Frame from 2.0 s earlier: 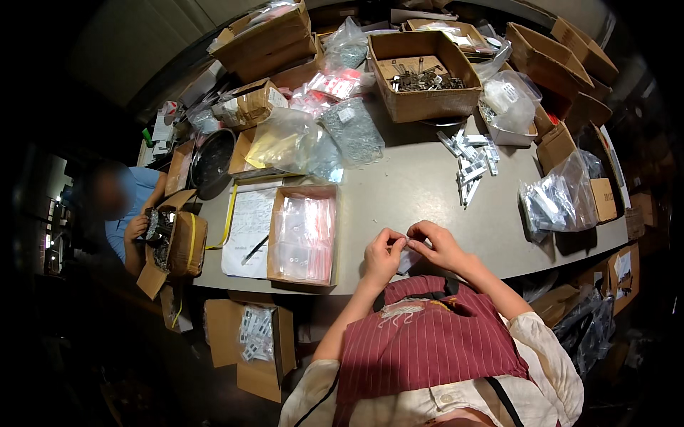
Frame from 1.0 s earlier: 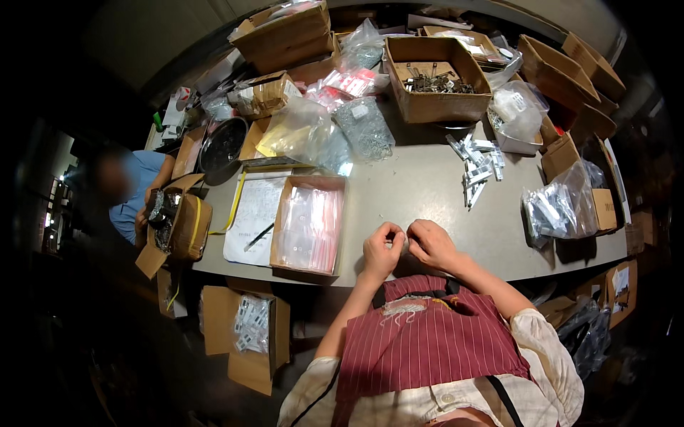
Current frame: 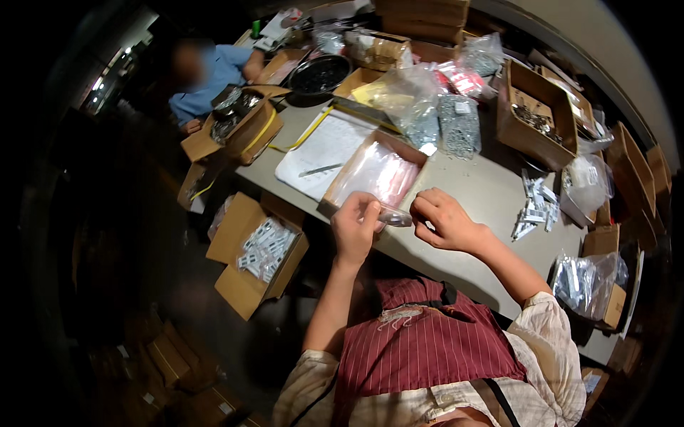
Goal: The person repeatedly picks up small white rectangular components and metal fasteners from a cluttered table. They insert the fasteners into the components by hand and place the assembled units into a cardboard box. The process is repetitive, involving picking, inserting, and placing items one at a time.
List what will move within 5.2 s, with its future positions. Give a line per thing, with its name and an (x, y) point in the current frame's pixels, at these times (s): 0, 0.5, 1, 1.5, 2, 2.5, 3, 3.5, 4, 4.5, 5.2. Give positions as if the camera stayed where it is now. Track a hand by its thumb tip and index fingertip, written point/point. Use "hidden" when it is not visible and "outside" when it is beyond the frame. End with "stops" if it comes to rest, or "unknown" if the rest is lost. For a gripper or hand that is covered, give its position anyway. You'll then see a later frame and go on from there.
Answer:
small clear zip bag of white parts: (394, 217) (332, 232) hidden hidden hidden hidden hidden hidden hidden hidden hidden
small clear zip bag: hidden hidden hidden (414, 197) (429, 233) (424, 215) (413, 218) (455, 251) (444, 247) (456, 244) (464, 242)
left hand: (376, 202)/(378, 203) (324, 236)/(329, 224) (285, 231)/(294, 221) (400, 212)/(405, 192) (426, 240)/(427, 238) (421, 223)/(423, 219) (432, 230)/(424, 234) (451, 254)/(453, 244) (439, 250)/(445, 237) (458, 256)/(462, 234) (466, 251)/(470, 234)
right hand: (415, 226)/(418, 215) (341, 196)/(342, 203) (384, 187)/(386, 184) (418, 191)/(412, 188) (478, 178)/(473, 162) (470, 188)/(462, 175) (481, 240)/(476, 225) (475, 267)/(469, 247) (472, 247)/(471, 233) (478, 245)/(482, 238) (488, 239)/(495, 241)

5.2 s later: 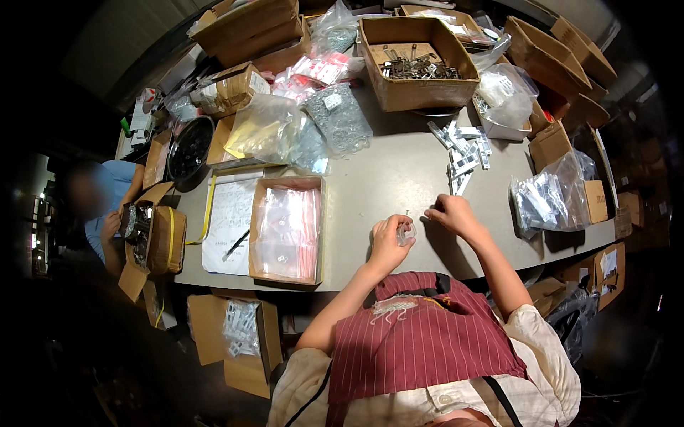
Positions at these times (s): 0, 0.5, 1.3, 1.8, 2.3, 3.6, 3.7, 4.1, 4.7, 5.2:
small clear zip bag: (405, 234) (384, 234) (392, 241) (389, 240) (397, 244) (417, 233) (418, 239) (418, 245) (410, 237) (406, 228)
pair of white rectangular components: hidden hidden (459, 188) (458, 177) (434, 225) (447, 231) (439, 240) (424, 228) (412, 249) (407, 235)
few small metal screws: (424, 216) (412, 206) (409, 231) hidden hidden hidden hidden hidden hidden hidden
left hand: (412, 240)/(407, 223) (392, 240)/(383, 220) (398, 243)/(392, 230) (400, 239)/(395, 229) (406, 244)/(400, 236) (430, 244)/(425, 233) (427, 254)/(423, 239) (436, 251)/(436, 248) (417, 231)/(427, 216) (396, 214)/(396, 215)
right hand: (429, 214)/(437, 211) (412, 213)/(418, 206) (414, 241)/(412, 228) (450, 188)/(459, 182) (445, 229)/(445, 230) (450, 245)/(454, 237) (453, 252)/(456, 243) (433, 231)/(431, 212) (426, 232)/(431, 224) (424, 217)/(425, 197)

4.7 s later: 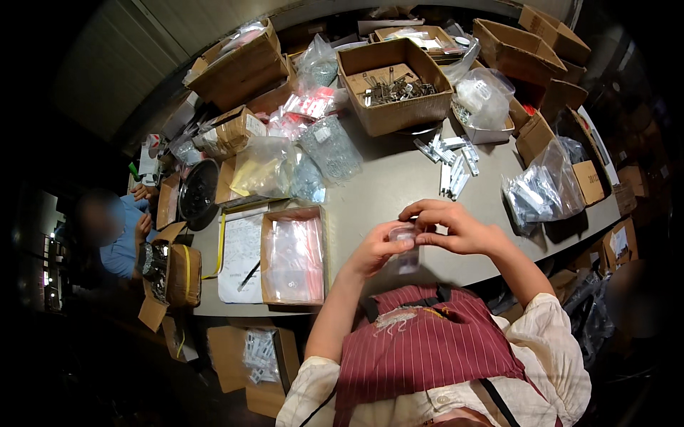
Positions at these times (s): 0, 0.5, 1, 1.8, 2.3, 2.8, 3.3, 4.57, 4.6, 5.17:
small clear zip bag: (404, 249) (397, 240) (313, 305) hidden hidden hidden hidden hidden hidden hidden
small clear zip bag: hidden hidden hidden (323, 253) (376, 255) (416, 246) (404, 250) (399, 243) (401, 243) (405, 253)
pair of white rectangular components: (406, 258) (396, 245) (308, 307) hidden hidden hidden hidden hidden hidden hidden
pair of white rectangular components: hidden hidden hidden hidden hidden hidden (451, 179) (420, 239) (420, 240) (425, 220)
left hand: (410, 242)/(420, 228) (386, 228)/(387, 230) (293, 312)/(294, 311) (332, 272)/(311, 252) (366, 256)/(366, 253) (406, 249)/(398, 244) (406, 247)/(402, 231) (409, 240)/(405, 238) (409, 241)/(406, 240) (418, 262)/(416, 254)
right hand: (418, 242)/(421, 234) (411, 227)/(410, 209) (337, 285)/(332, 283) (321, 238)/(322, 251) (383, 263)/(377, 246) (426, 248)/(419, 236) (433, 260)/(411, 249) (420, 240)/(426, 238) (419, 242)/(423, 239) (431, 224)/(428, 214)

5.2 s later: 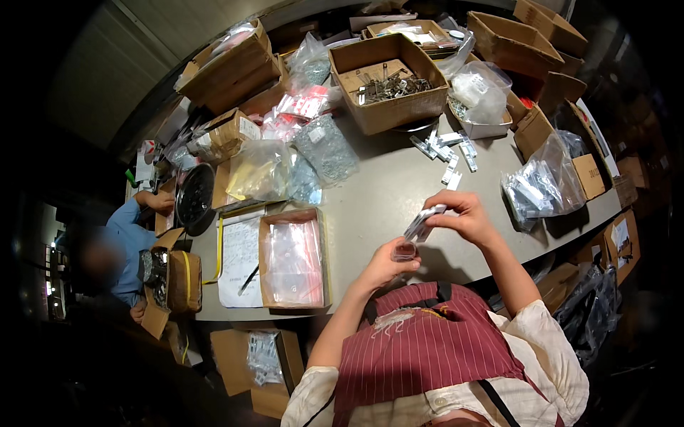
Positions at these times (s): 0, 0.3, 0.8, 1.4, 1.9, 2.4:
small clear zip bag: (404, 253) (398, 266) (343, 267) (341, 262) (340, 265) (364, 266)
pair of white rectangular components: (423, 223) (394, 247) (328, 269) (321, 258) (323, 263) (356, 263)
left hand: (418, 262)/(416, 254) (418, 263)/(417, 258) (359, 253)/(356, 249) (350, 250)/(345, 247) (345, 250)/(342, 249) (375, 256)/(370, 254)
right hand: (430, 224)/(427, 214) (401, 247)/(394, 235) (354, 214)/(350, 209) (356, 191)/(347, 182) (373, 242)/(360, 236) (406, 238)/(400, 234)

